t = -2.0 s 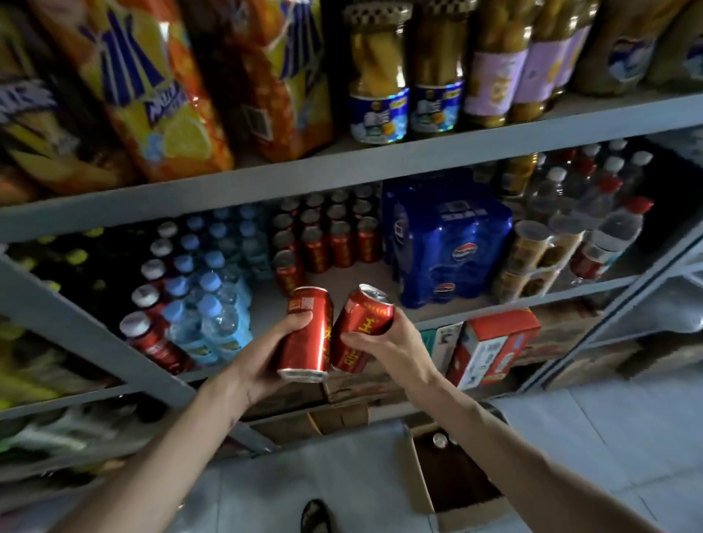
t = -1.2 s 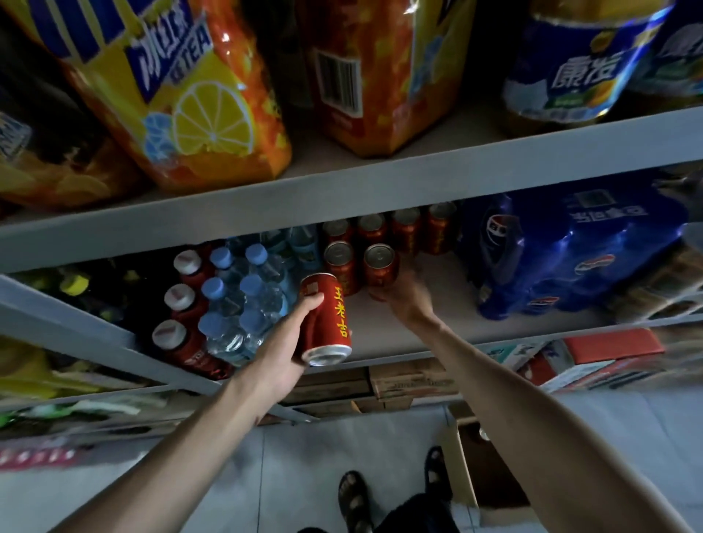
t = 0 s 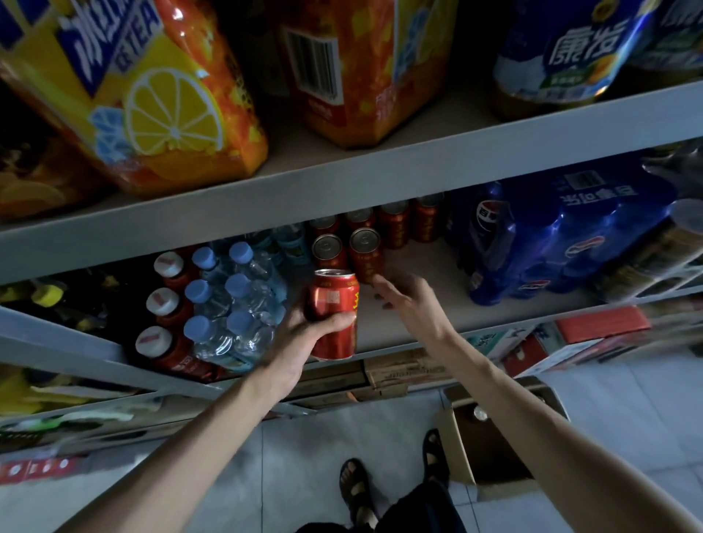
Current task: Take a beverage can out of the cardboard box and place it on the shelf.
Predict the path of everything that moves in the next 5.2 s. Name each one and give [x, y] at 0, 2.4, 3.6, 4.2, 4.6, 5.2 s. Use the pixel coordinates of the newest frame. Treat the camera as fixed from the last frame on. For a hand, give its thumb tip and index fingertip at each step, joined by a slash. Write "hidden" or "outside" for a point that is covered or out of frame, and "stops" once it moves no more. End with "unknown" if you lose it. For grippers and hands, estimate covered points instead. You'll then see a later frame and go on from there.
red beverage can: [334, 313] [403, 246] stops
red beverage can: [485, 417] [485, 417] [485, 417] [478, 415] [499, 424] [478, 416]
left hand: [354, 323]/[339, 290] [367, 351]/[344, 317] [497, 431]/[498, 430] [474, 419]/[476, 416] [493, 442]/[502, 413] [490, 430]/[484, 410]
right hand: [371, 281]/[371, 282] [403, 277]/[420, 251] [528, 466]/[528, 453] [484, 413]/[480, 407] [502, 425]/[508, 426] [490, 421]/[501, 409]

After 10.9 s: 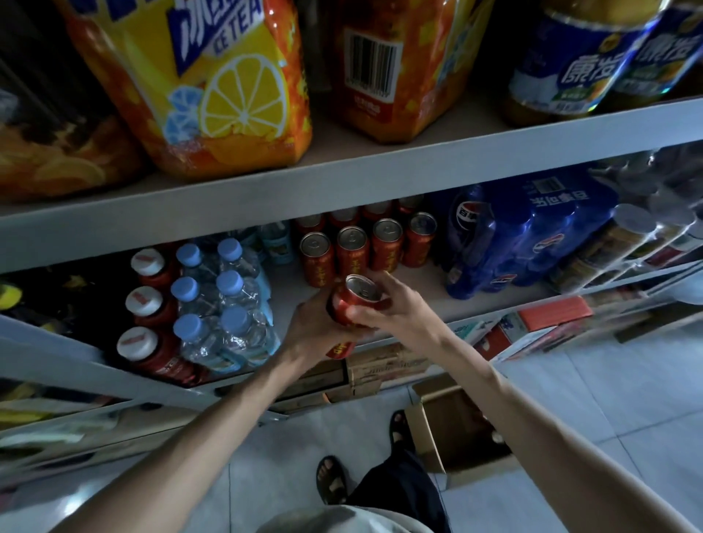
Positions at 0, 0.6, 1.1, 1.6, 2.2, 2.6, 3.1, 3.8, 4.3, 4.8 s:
red beverage can: [351, 311] [336, 302] [321, 286] [323, 286] [321, 286] [325, 290] stops
red beverage can: [500, 439] [500, 439] [500, 439] [500, 439] [500, 439] [500, 439] [500, 439] [500, 439] [498, 437] [486, 429]
left hand: [377, 338]/[361, 295] [348, 341]/[325, 311] [330, 367]/[316, 338] [326, 362]/[317, 336] [325, 366]/[317, 335] [348, 367]/[346, 341] [526, 459]/[523, 451] [470, 424]/[470, 423] [466, 429]/[466, 428] [471, 447]/[480, 421]
right hand: [347, 314]/[354, 285] [323, 308]/[339, 283] [312, 304]/[329, 267] [312, 307]/[330, 267] [311, 309]/[331, 267] [416, 361]/[416, 340] [573, 487]/[564, 479] [494, 436]/[499, 427] [500, 433]/[502, 430] [482, 432]/[494, 435]

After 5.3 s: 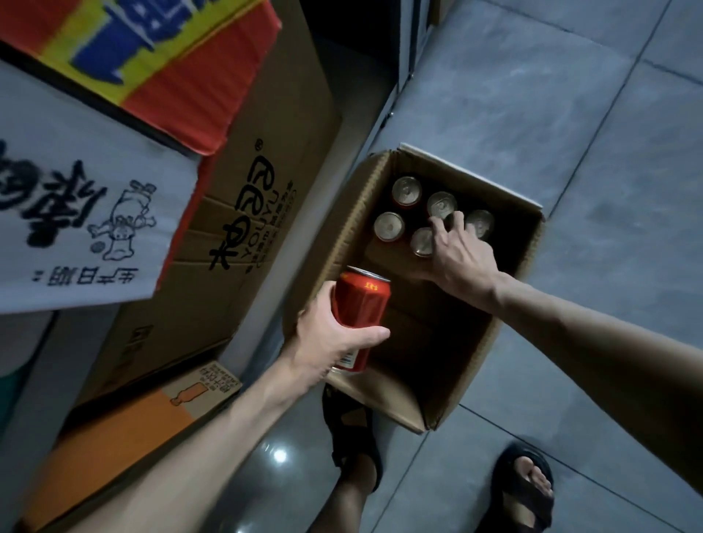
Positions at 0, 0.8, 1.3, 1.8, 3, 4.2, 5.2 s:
red beverage can: [357, 318] [370, 410] hidden hidden hidden hidden hidden
red beverage can: [423, 244] [476, 318] hidden hidden hidden hidden hidden
left hand: [389, 333]/[359, 299] [422, 431]/[396, 345] unknown
right hand: [408, 269]/[435, 225] [495, 324]/[494, 288] unknown

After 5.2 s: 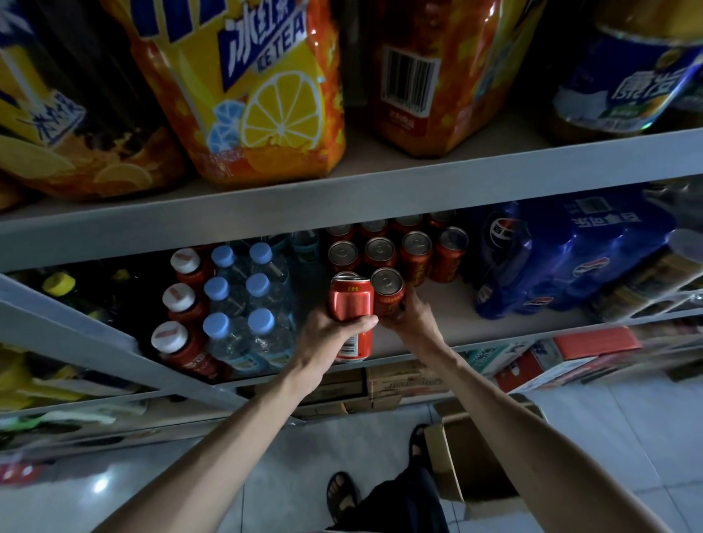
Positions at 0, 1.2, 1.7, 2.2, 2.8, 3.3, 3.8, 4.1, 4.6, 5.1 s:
red beverage can: [351, 316] [417, 353] [433, 326] [428, 292] [422, 288] [421, 286] [421, 288] [423, 292] [446, 304] hidden
left hand: [377, 321]/[367, 309] [407, 384]/[418, 344] [420, 370]/[405, 328] [367, 352]/[364, 338] [370, 352]/[362, 335] [370, 350]/[361, 331] [371, 351]/[359, 337] [366, 354]/[356, 343] [542, 489]/[538, 474] [545, 476]/[547, 476]
right hand: [372, 320]/[390, 285] [425, 346]/[418, 293] [416, 338]/[436, 303] [413, 320]/[429, 273] [403, 313]/[432, 273] [403, 312]/[426, 277] [407, 314]/[426, 280] [417, 325]/[434, 289] [601, 516]/[592, 508] [568, 520]/[569, 512]

